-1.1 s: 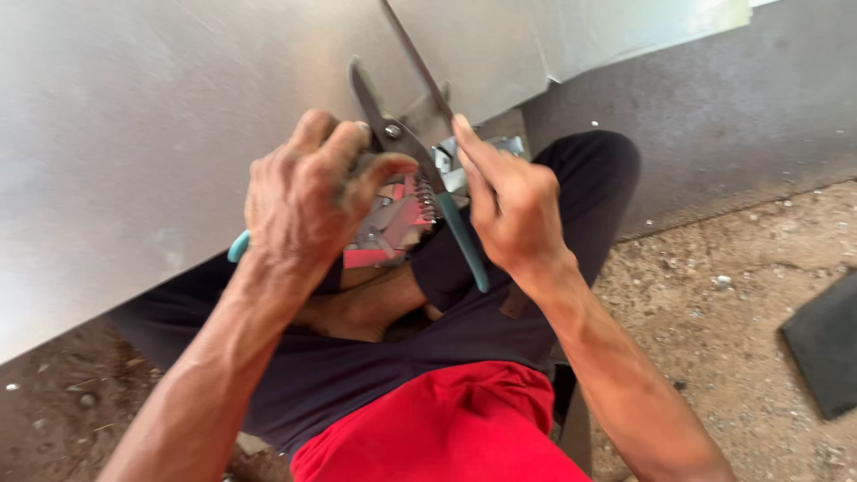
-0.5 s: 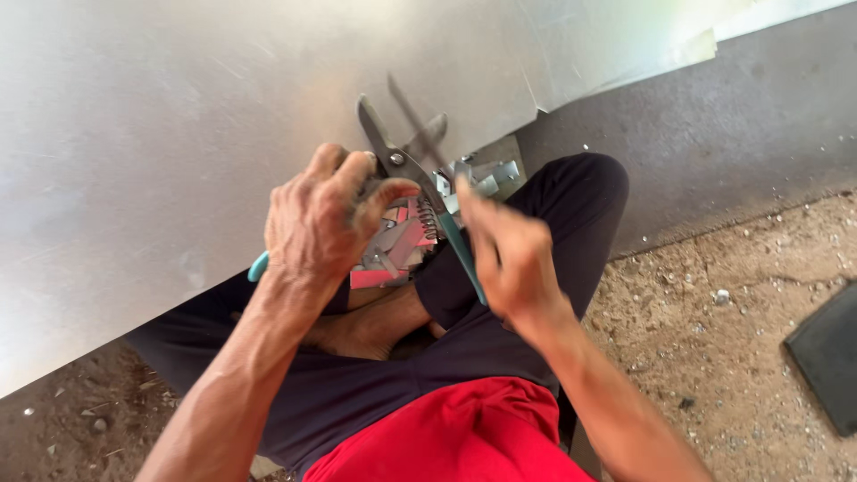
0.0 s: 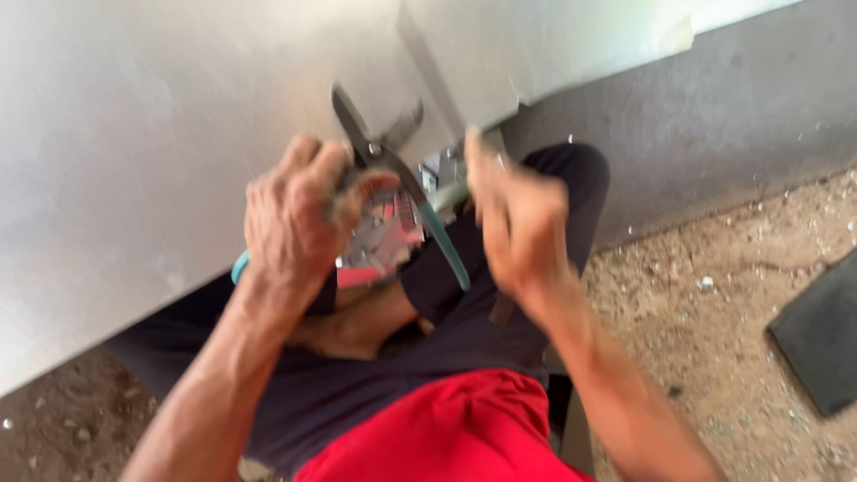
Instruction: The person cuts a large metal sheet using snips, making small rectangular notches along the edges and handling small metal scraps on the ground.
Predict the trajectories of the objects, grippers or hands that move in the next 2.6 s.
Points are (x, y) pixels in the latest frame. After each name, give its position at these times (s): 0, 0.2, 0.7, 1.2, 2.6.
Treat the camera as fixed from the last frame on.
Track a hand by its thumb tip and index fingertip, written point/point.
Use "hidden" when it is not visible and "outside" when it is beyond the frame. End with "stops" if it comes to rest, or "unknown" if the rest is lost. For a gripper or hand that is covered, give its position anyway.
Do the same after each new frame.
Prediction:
tin snips with teal handles: (380, 158) (389, 158) (388, 139) (395, 143) (342, 107)
long metal file: (462, 134) (458, 137) (439, 153) (472, 104) (445, 195)
left hand: (397, 178)/(356, 170) (401, 179)/(349, 177) (403, 160)/(356, 155) (401, 173)/(359, 168) (320, 140)/(307, 94)
right hand: (485, 185)/(472, 147) (476, 164)/(467, 126) (473, 199)/(462, 163) (485, 160)/(481, 129) (468, 218)/(460, 197)

